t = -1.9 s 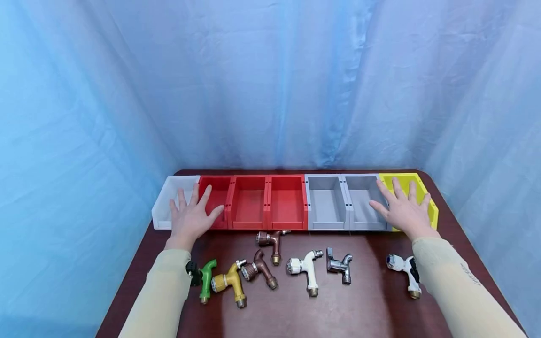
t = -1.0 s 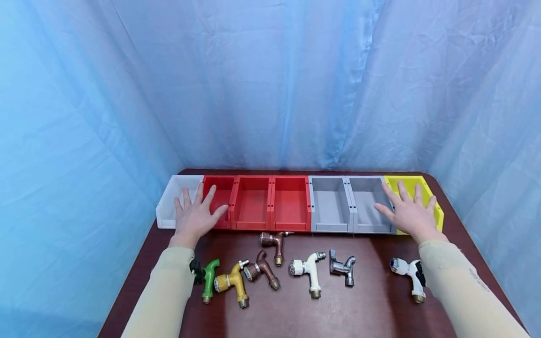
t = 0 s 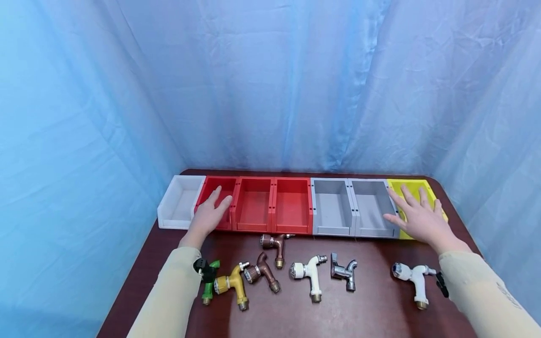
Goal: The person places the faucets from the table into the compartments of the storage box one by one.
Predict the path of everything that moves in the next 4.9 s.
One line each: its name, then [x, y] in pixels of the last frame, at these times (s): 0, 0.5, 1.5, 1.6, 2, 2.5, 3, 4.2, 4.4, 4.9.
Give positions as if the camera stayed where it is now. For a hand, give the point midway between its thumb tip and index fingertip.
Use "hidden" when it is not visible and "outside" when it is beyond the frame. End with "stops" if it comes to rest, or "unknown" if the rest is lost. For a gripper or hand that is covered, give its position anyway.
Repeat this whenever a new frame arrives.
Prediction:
white faucet: [416, 276] [416, 276] [416, 276] [416, 276] [416, 276] [416, 276] [416, 276] [412, 266] [412, 261] [415, 244]
left hand: [228, 194] [227, 194] [232, 200] [232, 201] stops
right hand: [387, 202] [389, 219] [401, 272] [401, 276] [400, 289] [401, 291] [407, 293] [404, 280] [405, 274] [410, 259]

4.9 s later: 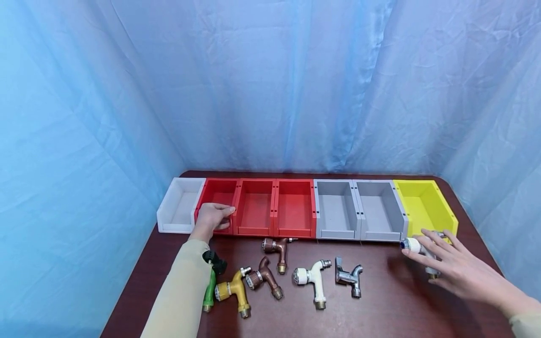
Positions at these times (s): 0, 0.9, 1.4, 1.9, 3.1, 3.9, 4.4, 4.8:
white faucet: [424, 250] [429, 223] [430, 215] [430, 212] [428, 209] [423, 216] stops
right hand: [419, 265] [424, 240] [430, 229] [430, 224] [430, 217] [423, 221] [415, 224] [403, 229]

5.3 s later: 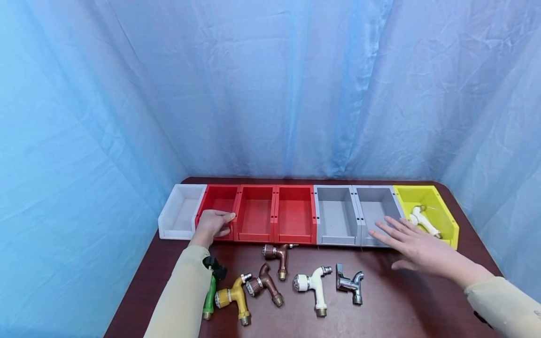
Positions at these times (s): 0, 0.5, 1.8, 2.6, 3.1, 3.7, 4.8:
chrome faucet: [350, 284] [350, 284] hidden [346, 285] [346, 283] [348, 280] [370, 244]
right hand: [381, 249] [362, 275] [345, 298] [348, 293] [348, 293] [351, 290] [377, 251]

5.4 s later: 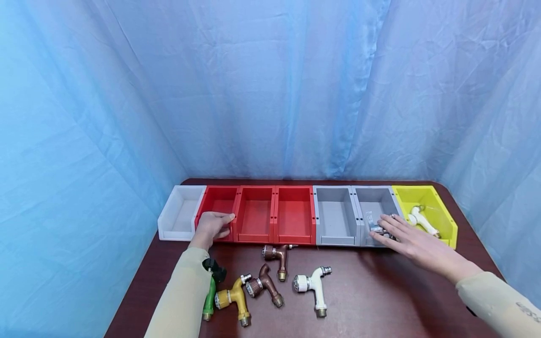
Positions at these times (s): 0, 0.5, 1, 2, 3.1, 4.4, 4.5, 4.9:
chrome faucet: [380, 230] [385, 222] [386, 221] [381, 229] [375, 225] stops
right hand: [387, 236] [394, 230] [395, 228] [386, 226] [376, 233] [340, 263] [337, 266] [326, 282]

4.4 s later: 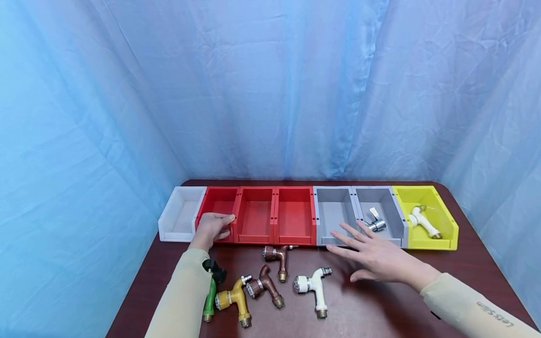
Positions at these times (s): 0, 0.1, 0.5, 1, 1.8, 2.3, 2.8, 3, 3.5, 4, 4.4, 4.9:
cream-white faucet: [314, 284] [314, 284] [314, 284] [314, 284] [314, 284] [314, 284] [315, 286] [314, 286] [315, 286] [318, 279] [322, 272] [330, 254]
right hand: [340, 263] [338, 266] [326, 283] [317, 302] [315, 305] [310, 306] [310, 303] [310, 303] [313, 303] [316, 298] [321, 289] [329, 270]

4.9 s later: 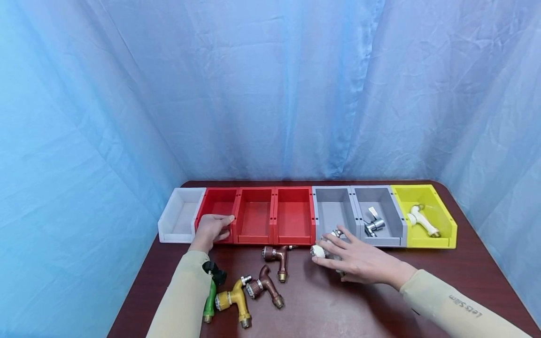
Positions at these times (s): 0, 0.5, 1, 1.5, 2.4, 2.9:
cream-white faucet: [330, 253] [335, 235] [337, 227] [339, 221] stops
right hand: [329, 269] [334, 251] [337, 243] [340, 235] [338, 229] [338, 228]

